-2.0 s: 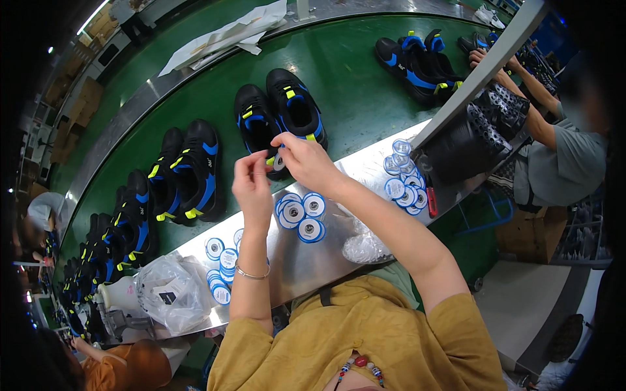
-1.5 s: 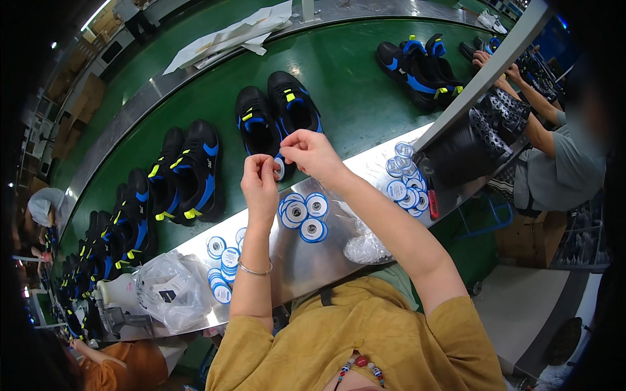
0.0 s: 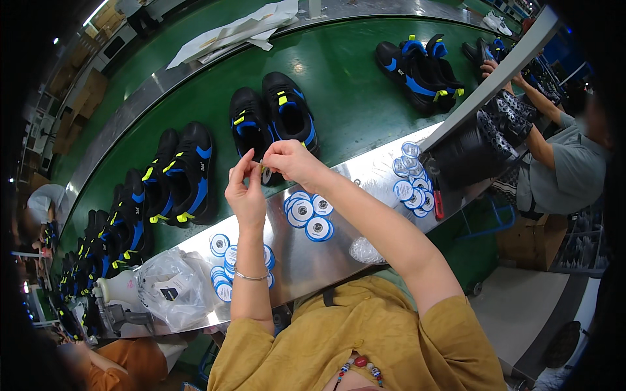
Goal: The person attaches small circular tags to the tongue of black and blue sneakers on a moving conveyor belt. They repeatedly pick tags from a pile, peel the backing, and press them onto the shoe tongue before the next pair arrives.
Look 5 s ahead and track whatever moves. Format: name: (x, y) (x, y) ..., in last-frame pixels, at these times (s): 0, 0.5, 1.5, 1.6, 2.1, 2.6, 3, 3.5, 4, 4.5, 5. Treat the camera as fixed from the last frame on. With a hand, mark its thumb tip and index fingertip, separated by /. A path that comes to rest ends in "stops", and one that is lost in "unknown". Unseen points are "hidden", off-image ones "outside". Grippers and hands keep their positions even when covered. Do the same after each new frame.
round blue and white tag: (302, 210) (302, 210) (302, 210) (302, 210) (302, 210) (301, 208) (297, 208) (302, 189) (332, 174) (337, 177) (340, 171)
thin clear plastic fastener: hidden hidden (374, 184) (385, 165) (394, 169) (381, 178) (371, 183) (370, 185) (366, 174) (368, 167) (370, 161)
left hand: (257, 168)/(252, 151) (237, 175)/(234, 169) (386, 237)/(389, 218) (385, 237)/(390, 217) (311, 205)/(308, 195) (309, 205)/(301, 193) (305, 200)/(301, 201) (311, 183)/(309, 185) (346, 172)/(343, 172) (352, 171)/(351, 175) (366, 166)/(366, 163)
right hand: (264, 160)/(264, 165) (335, 143)/(335, 144) (379, 183)/(377, 183) (388, 166)/(386, 167) (397, 168)/(395, 168) (384, 178)/(383, 179) (373, 184)/(373, 188) (372, 186)/(371, 190) (369, 174)/(371, 180) (372, 170)/(372, 173) (375, 168)/(372, 167)

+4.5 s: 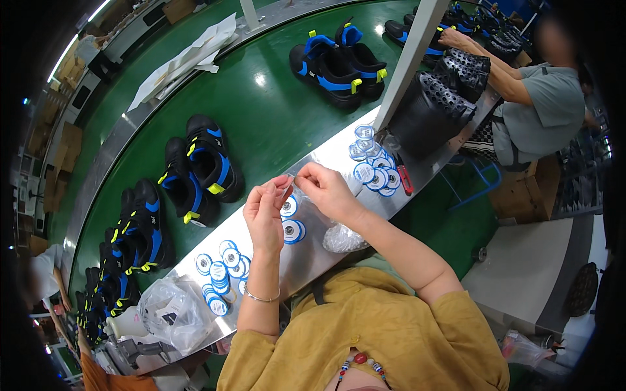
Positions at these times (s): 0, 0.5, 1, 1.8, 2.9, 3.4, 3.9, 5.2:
round blue and white tag: (286, 184) (296, 172) hidden hidden (326, 114) (323, 112) (320, 112) (325, 116)
thin clear plastic fastener: (292, 178) (295, 170) (333, 141) (332, 111) (321, 104) (314, 104) (307, 108) hidden
left hand: (275, 187)/(275, 191) (292, 177)/(292, 173) (321, 128)/(325, 123) (299, 114)/(300, 102) (317, 106)/(319, 107) (310, 107)/(311, 108) (306, 113)/(307, 100) (283, 104)/(271, 98)
right hand: (298, 180)/(300, 181) (300, 177)/(299, 175) (342, 146)/(341, 148) (347, 113)/(348, 114) (327, 96)/(325, 97) (319, 102)/(318, 103) (310, 106)/(313, 108) (313, 92)/(310, 93)

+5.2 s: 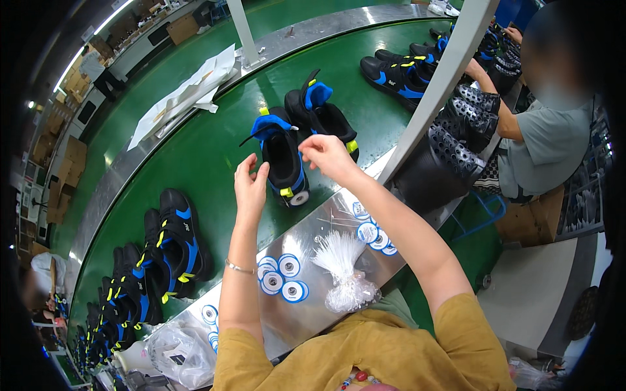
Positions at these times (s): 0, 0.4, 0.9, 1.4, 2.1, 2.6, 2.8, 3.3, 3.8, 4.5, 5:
black and blue sneaker: (282, 156) (288, 166) (279, 170) (276, 177) (267, 174) (273, 179) (273, 169) (277, 165) (278, 165) (270, 172) (259, 174)
left hand: (267, 164)/(255, 154) (280, 158)/(257, 145) (263, 150)/(267, 138) (261, 166)/(269, 157) (260, 174)/(240, 160) (258, 178)/(256, 159) (264, 177)/(256, 159) (279, 179)/(261, 156) (288, 192)/(273, 159) (290, 193)/(256, 166) (273, 194)/(256, 168)
right hand: (299, 151)/(296, 151) (284, 131)/(286, 125) (289, 136)/(295, 134) (276, 140)/(284, 137) (273, 145)/(275, 142) (270, 156)/(267, 142) (278, 166)/(271, 161) (299, 191)/(288, 174) (306, 162)/(300, 152) (303, 183)/(284, 170) (299, 175)/(284, 160)

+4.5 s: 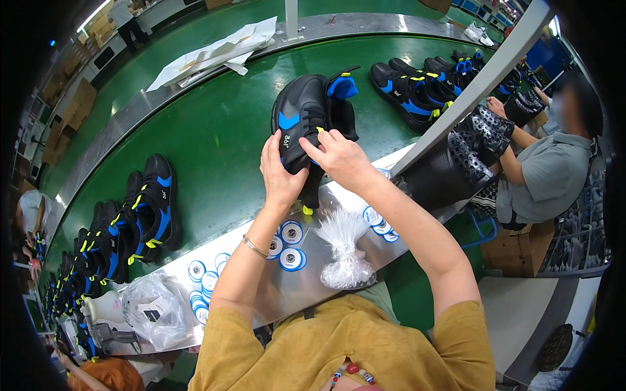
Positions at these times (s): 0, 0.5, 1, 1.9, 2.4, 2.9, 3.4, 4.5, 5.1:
black and blue sneaker: (301, 132) (290, 131) (280, 135) (270, 132) stops
black and blue sneaker: (342, 109) (342, 109) (320, 118) (311, 137) (317, 142) (316, 145) (319, 142) (288, 139) (278, 142)
left hand: (303, 166)/(277, 131) (286, 164)/(275, 134) (256, 141)/(243, 122) (295, 131)/(286, 107) (295, 129)/(300, 110) (290, 138)/(293, 130) (296, 138)/(308, 124) (248, 170)/(256, 156) (240, 172)/(246, 158)
right hand: (321, 157)/(306, 140) (319, 149)/(309, 131) (314, 156)/(309, 146) (318, 125)/(318, 115) (322, 126)/(314, 124) (313, 127)/(312, 121) (319, 140)/(321, 134) (299, 158)/(298, 156) (282, 168)/(285, 166)

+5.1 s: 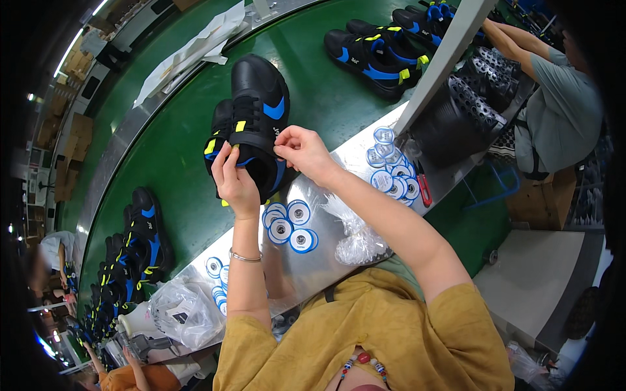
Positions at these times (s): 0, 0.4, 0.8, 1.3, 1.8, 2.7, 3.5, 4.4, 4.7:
round blue and white tag: (302, 240) (302, 240) (302, 240) (302, 240) (302, 240) (302, 240) (302, 240) (298, 231) (295, 226)
black and blue sneaker: (258, 125) (248, 130) (255, 134) (220, 167) stops
thin clear plastic fastener: hidden hidden hidden hidden hidden hidden (318, 123) (329, 169) (308, 208)
left hand: (233, 164)/(235, 148) (228, 158)/(228, 145) (230, 120)/(232, 110) (346, 223)/(343, 213) (353, 216)/(347, 198) (350, 216)/(340, 199) (352, 216)/(345, 199) (300, 232)/(293, 223) (294, 222)/(293, 224)
right hand: (275, 149)/(277, 147) (277, 153)/(279, 155) (352, 166)/(352, 165) (332, 184)/(337, 183) (336, 146)/(335, 138) (360, 158)/(356, 154) (318, 107)/(312, 109) (326, 173)/(328, 176) (309, 211)/(314, 210)

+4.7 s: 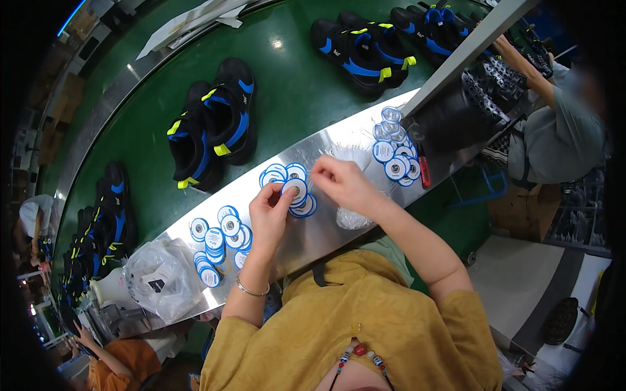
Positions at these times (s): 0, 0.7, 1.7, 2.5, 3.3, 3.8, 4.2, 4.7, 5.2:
round blue and white tag: (294, 191) (299, 185) (291, 187) (308, 178) hidden hidden (349, 94) (342, 100) (336, 101)
black and blue sneaker: (349, 56) (349, 56) (349, 56) (349, 56) (349, 56) (336, 56) (329, 56) stops
thin clear plastic fastener: (311, 173) (299, 177) hidden (322, 161) (349, 89) (342, 92) (330, 91) (342, 83) (328, 85)
left hand: (293, 187)/(291, 189) (301, 192)/(290, 198) (286, 176)/(283, 181) (303, 160)/(305, 171) (323, 90)/(321, 82) (330, 95)/(331, 96) (308, 93)/(305, 95) (338, 84)/(340, 87) (319, 84)/(318, 87)
right hand: (313, 176)/(316, 176) (299, 181)/(299, 179) (297, 182)/(296, 176) (331, 170)/(329, 167) (361, 92)/(361, 92) (351, 92)/(349, 91) (360, 87)/(358, 81) (347, 75)/(344, 75) (335, 79)/(334, 81)

